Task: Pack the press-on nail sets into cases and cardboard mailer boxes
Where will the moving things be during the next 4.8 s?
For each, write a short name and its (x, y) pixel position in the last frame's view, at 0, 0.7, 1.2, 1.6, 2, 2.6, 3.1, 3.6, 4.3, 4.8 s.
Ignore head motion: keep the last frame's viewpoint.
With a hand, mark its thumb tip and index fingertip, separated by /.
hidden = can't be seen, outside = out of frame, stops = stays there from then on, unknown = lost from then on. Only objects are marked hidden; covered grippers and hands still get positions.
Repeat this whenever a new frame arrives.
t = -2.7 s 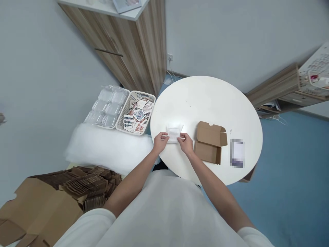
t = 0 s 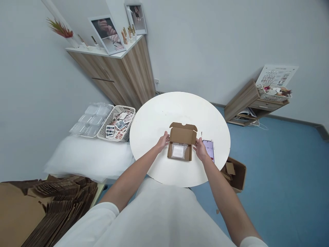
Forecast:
brown cardboard mailer box: (180, 146) (178, 154) (177, 156) stops
left hand: (166, 132)/(171, 136) (164, 144)/(169, 146) (167, 157)/(165, 154) (167, 163)/(168, 155) (168, 166)/(168, 155) (167, 167)/(167, 155) (169, 168)/(167, 153) (168, 155)/(168, 149) (168, 152)/(169, 154) (166, 150)/(167, 155)
right hand: (202, 138)/(192, 136) (199, 150)/(191, 148) (189, 163)/(190, 159) (186, 169)/(187, 159) (185, 171)/(186, 161) (184, 174)/(186, 162) (186, 169)/(190, 157) (191, 155)/(190, 152) (193, 155)/(188, 158) (191, 156)/(188, 156)

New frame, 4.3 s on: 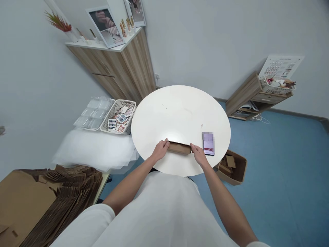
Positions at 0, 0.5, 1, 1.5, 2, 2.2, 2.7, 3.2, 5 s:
brown cardboard mailer box: (179, 148) (179, 148) (179, 148) (179, 148) (179, 150) (178, 152) (173, 150) (152, 137) (224, 169)
left hand: (168, 142)/(170, 145) (167, 141)/(168, 146) (167, 146)/(168, 139) (166, 147)/(168, 141) (169, 154)/(166, 148) (169, 158)/(167, 150) (163, 155)/(162, 148) (143, 143)/(141, 136) unknown
right hand: (193, 145)/(189, 149) (191, 147)/(188, 147) (190, 151)/(190, 145) (190, 151)/(190, 145) (187, 158)/(191, 150) (186, 160)/(189, 152) (181, 157)/(184, 150) (158, 142)/(163, 138) (272, 190)/(279, 192)

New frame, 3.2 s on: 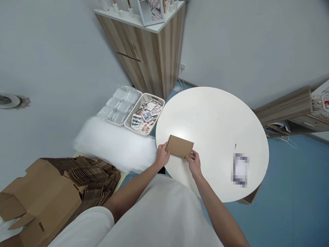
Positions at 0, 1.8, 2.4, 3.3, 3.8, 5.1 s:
brown cardboard mailer box: (180, 147) (231, 182) (231, 182) hidden hidden hidden
right hand: (187, 156)/(192, 151) (308, 244)/(311, 244) (265, 211)/(261, 202) (176, 167)/(174, 162) (151, 135)/(150, 131) (149, 122)/(149, 116)

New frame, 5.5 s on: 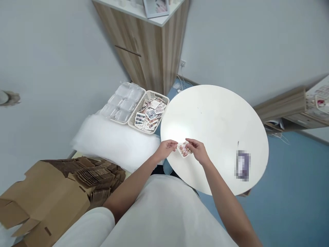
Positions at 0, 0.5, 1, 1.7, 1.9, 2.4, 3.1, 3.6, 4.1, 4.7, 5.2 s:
card of red press-on nails: (184, 149) (204, 165) (203, 160) (200, 158) (197, 158) (187, 154) (170, 139) (169, 137) (170, 133) (170, 129) (170, 129)
left hand: (177, 146)/(178, 145) (197, 165)/(196, 166) (197, 161)/(195, 160) (196, 156)/(195, 154) (195, 157)/(194, 157) (183, 151)/(184, 147) (166, 143)/(168, 134) stops
right hand: (187, 145)/(186, 140) (214, 164)/(209, 159) (212, 160)/(208, 156) (210, 161)/(207, 160) (204, 164)/(203, 160) (190, 162)/(190, 152) (175, 146)/(173, 138) (172, 145)/(171, 138) (168, 145)/(169, 139) (168, 142)/(169, 136) (169, 145)/(170, 137)

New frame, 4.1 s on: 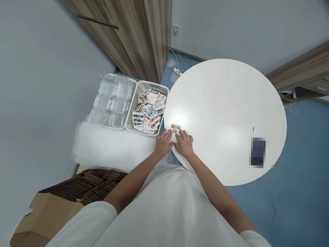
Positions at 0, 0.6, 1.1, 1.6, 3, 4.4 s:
clear hinged plastic case: hidden hidden hidden hidden (114, 102) (152, 152)
left hand: (173, 142)/(173, 132) (172, 138)/(173, 128) (172, 139)/(173, 130) (167, 164)/(166, 154) (118, 106)/(112, 96) (145, 151)/(141, 141)
right hand: (176, 143)/(176, 136) (176, 140)/(176, 132) (177, 143)/(177, 134) (186, 158)/(183, 149) (134, 103)/(136, 98) (160, 160)/(166, 148)

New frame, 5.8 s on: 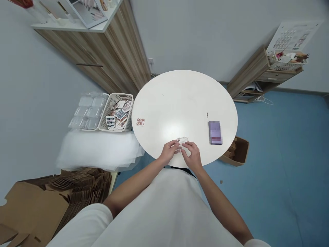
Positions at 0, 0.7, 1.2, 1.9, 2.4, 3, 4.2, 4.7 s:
left hand: (179, 144)/(181, 142) (176, 157)/(174, 133) (180, 155)/(181, 138) (182, 154)/(181, 136) (182, 155)/(180, 137) (178, 153)/(177, 148) (176, 151)/(174, 147) (177, 150)/(174, 144)
right hand: (183, 150)/(182, 144) (188, 147)/(190, 143) (187, 158)/(189, 143) (187, 154)/(188, 144) (187, 153)/(188, 144) (190, 133)/(186, 138) (182, 150)/(183, 143) (183, 150)/(185, 144)

